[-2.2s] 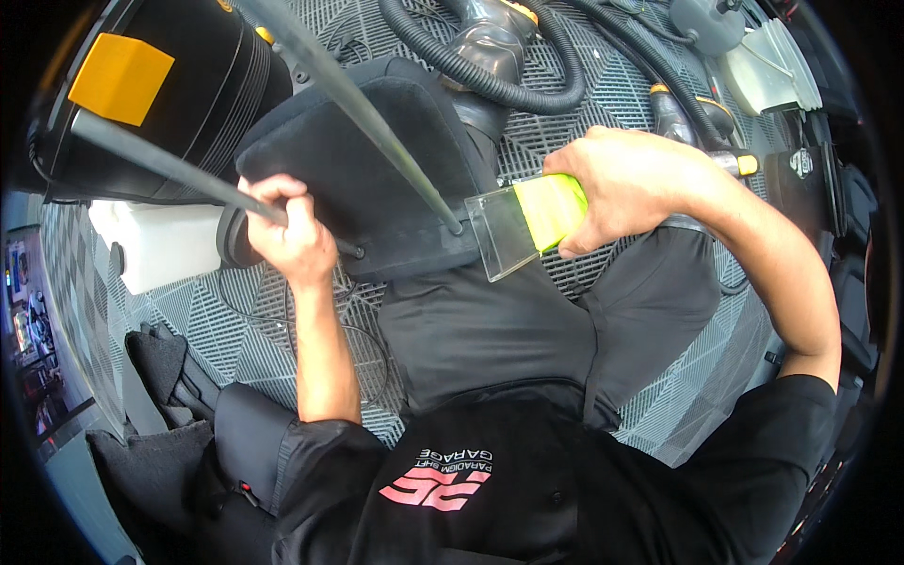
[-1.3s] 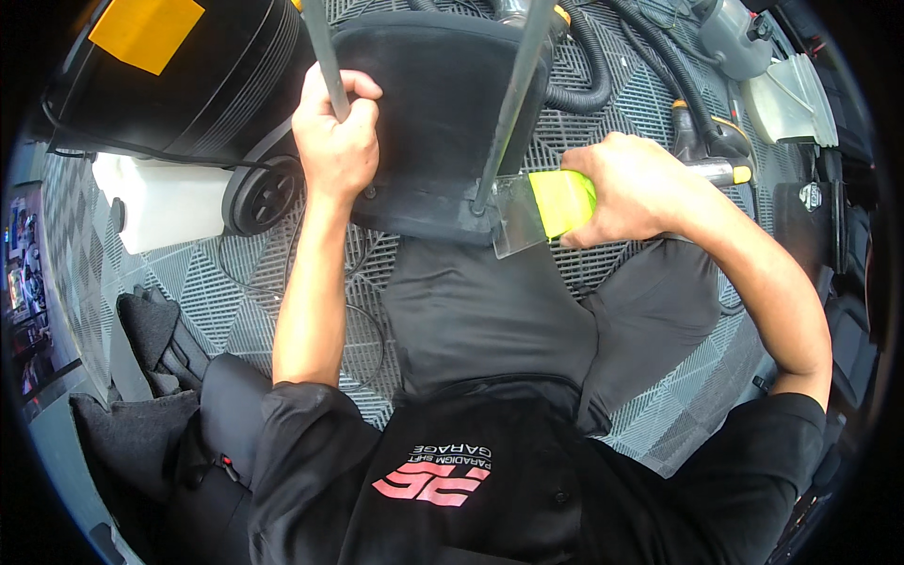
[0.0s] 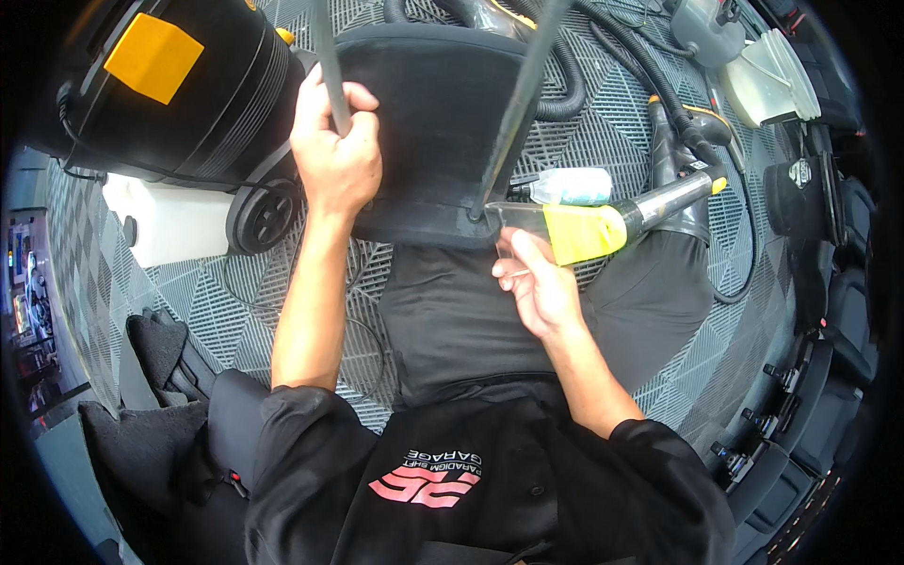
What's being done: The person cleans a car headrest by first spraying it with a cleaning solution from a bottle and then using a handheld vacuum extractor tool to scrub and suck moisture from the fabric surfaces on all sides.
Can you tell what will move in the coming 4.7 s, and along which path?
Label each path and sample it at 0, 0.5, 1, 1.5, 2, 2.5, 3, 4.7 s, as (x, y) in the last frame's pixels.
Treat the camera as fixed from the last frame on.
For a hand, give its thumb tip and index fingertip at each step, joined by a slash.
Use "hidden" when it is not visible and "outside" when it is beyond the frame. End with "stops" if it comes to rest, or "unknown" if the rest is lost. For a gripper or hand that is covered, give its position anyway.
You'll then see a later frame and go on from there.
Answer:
black car headrest with two metal posts: (421, 134) (433, 133) (451, 127) (523, 137) (549, 156) (549, 159) (555, 161) (558, 162)
vacuum extractor tool with yellow-green grip and clear nozzle: (596, 229) (607, 204) (613, 209) (603, 219) (597, 228) (602, 232) stops
left hand: (360, 112)/(364, 104) (369, 117)/(370, 108) (388, 111)/(388, 106) (474, 95)/(480, 82) (522, 106)/(522, 95) (524, 109)/(524, 97) stops
right hand: (522, 233)/(506, 229) (523, 222)/(517, 216) (545, 232)/(534, 217) (538, 239)/(527, 229) (535, 247)/(525, 235) (544, 266)/(536, 243) (534, 263)/(530, 248) (523, 265)/(528, 248)

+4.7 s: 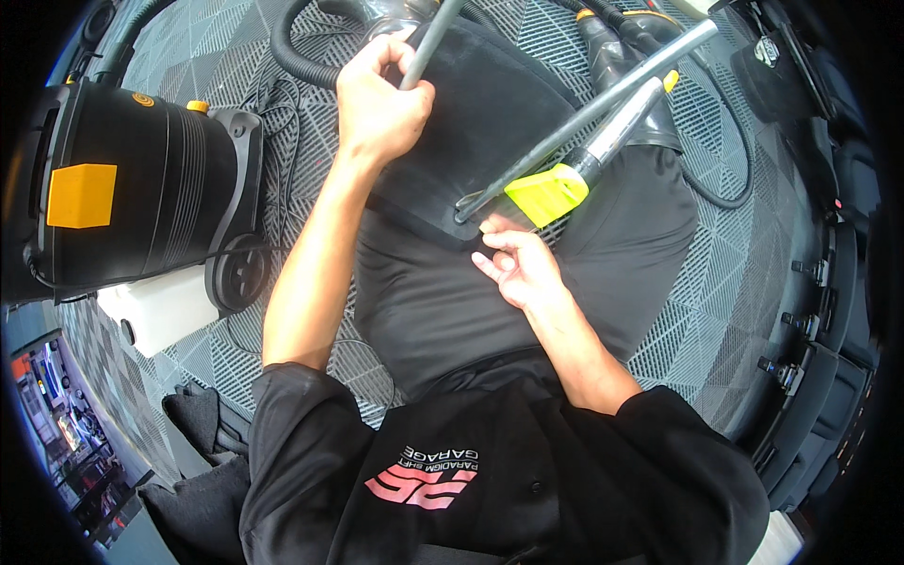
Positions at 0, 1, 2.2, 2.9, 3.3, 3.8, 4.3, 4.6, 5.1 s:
black car headrest with two metal posts: (473, 124) (362, 154) (388, 156) (375, 132) (400, 136) (395, 131) (410, 138) stops
vacuum extractor tool with yellow-green grip and clear nozzle: (562, 185) (550, 139) (531, 127) (547, 138) (551, 145) (551, 139) (551, 146) (548, 143) (546, 139)
left hand: (422, 86)/(412, 78) (345, 198)/(253, 179) (397, 228)/(297, 206) (364, 177)/(276, 145) (387, 180)/(298, 131) (386, 177)/(296, 130) (408, 196)/(325, 145) (409, 194)/(329, 143) (402, 192)/(320, 140)
right hand: (488, 239)/(490, 219) (492, 183)/(483, 180) (474, 169)/(468, 169) (491, 184)/(482, 181) stops

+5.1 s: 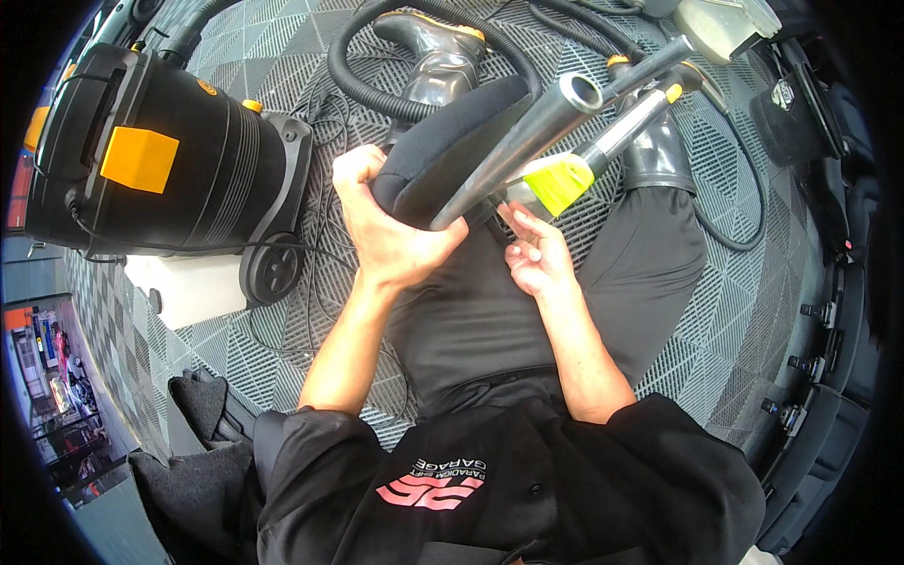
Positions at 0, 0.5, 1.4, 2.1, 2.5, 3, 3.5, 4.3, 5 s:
black car headrest with two metal posts: (455, 158) (447, 161) (426, 163) (345, 155) (325, 177) (327, 186) (334, 178) (363, 160) (367, 195)
vacuum extractor tool with yellow-green grip and clear nozzle: (571, 177) (568, 174) (569, 184) (543, 123) (492, 83) (479, 99) (474, 124) (458, 114) (462, 119)
left hand: (444, 209)/(381, 154) (444, 218)/(372, 164) (419, 203)/(341, 161) (329, 175)/(266, 205) (336, 192)/(268, 231) (376, 203)/(289, 239) (385, 200)/(297, 234) (292, 82)/(304, 63) (278, 111)/(306, 122)
right hand: (519, 215)/(510, 206) (509, 209)/(503, 201) (510, 212)/(502, 208) (549, 104)/(527, 101) (479, 59)/(478, 61) (459, 79)/(465, 81) (449, 103)/(453, 106) (423, 112)/(428, 116) (432, 123)/(433, 115)

